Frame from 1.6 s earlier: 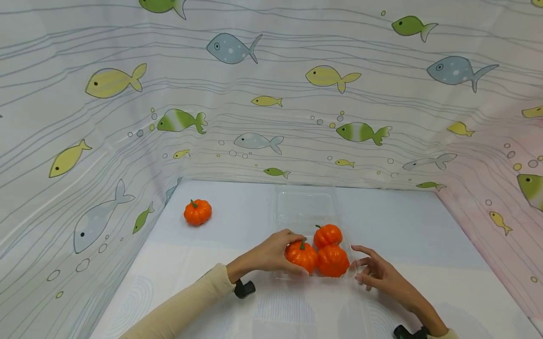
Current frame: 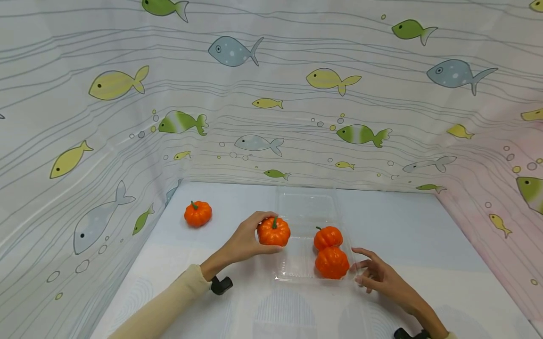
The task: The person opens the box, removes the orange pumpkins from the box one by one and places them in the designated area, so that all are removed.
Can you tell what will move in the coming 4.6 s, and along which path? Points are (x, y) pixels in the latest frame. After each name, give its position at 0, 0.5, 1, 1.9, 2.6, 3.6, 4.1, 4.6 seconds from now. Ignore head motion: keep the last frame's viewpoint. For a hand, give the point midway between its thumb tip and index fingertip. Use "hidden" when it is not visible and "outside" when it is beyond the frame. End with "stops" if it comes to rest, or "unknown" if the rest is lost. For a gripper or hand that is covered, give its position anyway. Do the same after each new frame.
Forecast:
small orange pumpkin: (274, 233) (259, 228) (249, 223) (232, 217) (227, 213) stops
left hand: (273, 234) (257, 230) (247, 224) (228, 218) (222, 213) (221, 208) (226, 204) (241, 205)

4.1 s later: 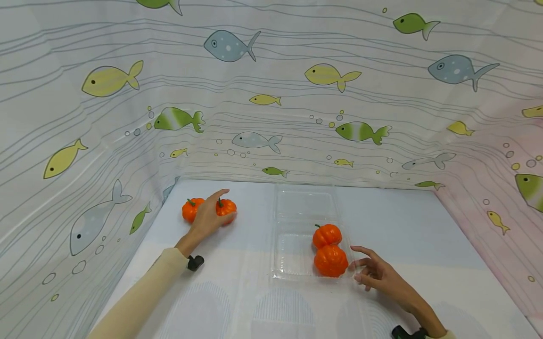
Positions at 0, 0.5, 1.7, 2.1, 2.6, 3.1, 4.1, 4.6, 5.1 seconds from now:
left hand: (224, 202) (239, 203) (302, 243) (315, 256) (325, 259) (332, 261) stops

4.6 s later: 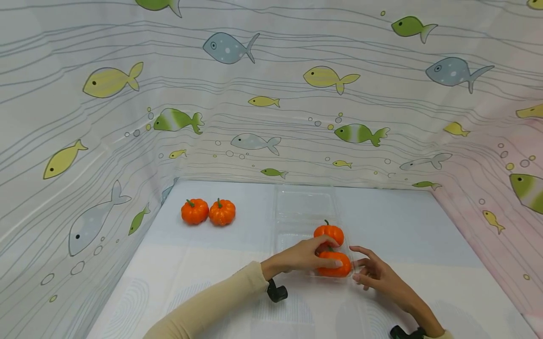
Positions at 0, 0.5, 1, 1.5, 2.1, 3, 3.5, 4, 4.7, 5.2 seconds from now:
small orange pumpkin: (334, 264) (335, 263) (330, 258) (320, 249) (307, 241) (282, 234) (263, 232) (242, 231) (222, 233) (205, 235)
left hand: (332, 259) (332, 261) (327, 258) (318, 248) (304, 242) (278, 234) (258, 231) (236, 230) (215, 233) (197, 236)

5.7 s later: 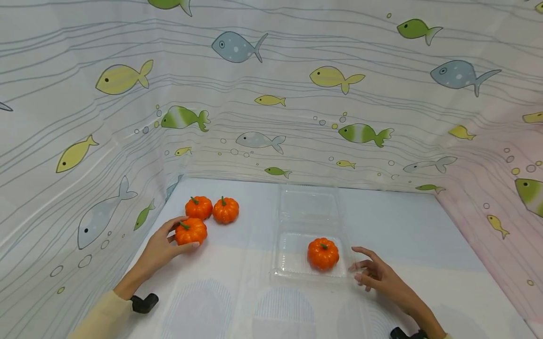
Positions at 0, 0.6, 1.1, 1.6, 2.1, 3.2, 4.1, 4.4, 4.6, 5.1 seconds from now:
left hand: (182, 232) (179, 234) (180, 234) (176, 223) (186, 216) (254, 222) (300, 232) (310, 234) (314, 237) (319, 239)

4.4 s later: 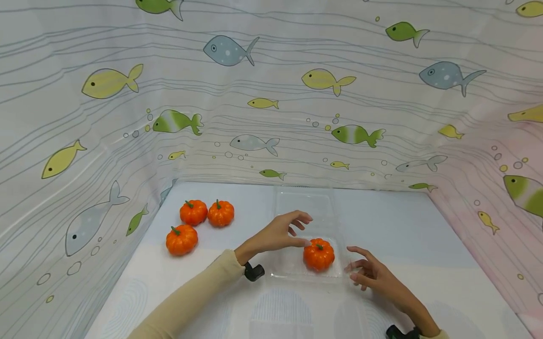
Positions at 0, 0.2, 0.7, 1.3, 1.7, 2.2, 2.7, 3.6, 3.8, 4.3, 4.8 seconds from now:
small orange pumpkin: (319, 255) (319, 255) (319, 255) (319, 255) (320, 254) (321, 250) (324, 242) (318, 233) (314, 232) (302, 230) (289, 227)
left hand: (305, 235) (309, 238) (314, 240) (319, 248) (317, 258) (319, 254) (322, 244) (315, 235) (310, 235) (297, 231) (285, 227)

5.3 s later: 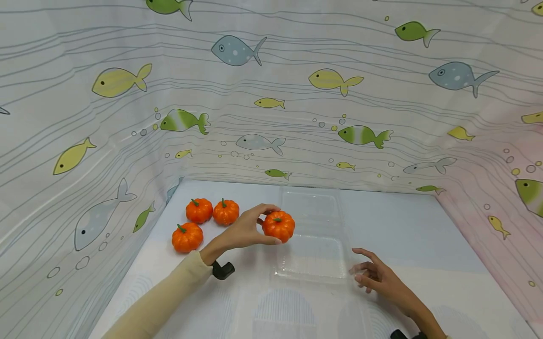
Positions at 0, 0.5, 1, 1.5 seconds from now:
small orange pumpkin: (278, 227) (263, 229) (243, 230) (230, 234)
left hand: (273, 228) (257, 230) (236, 230) (224, 236)

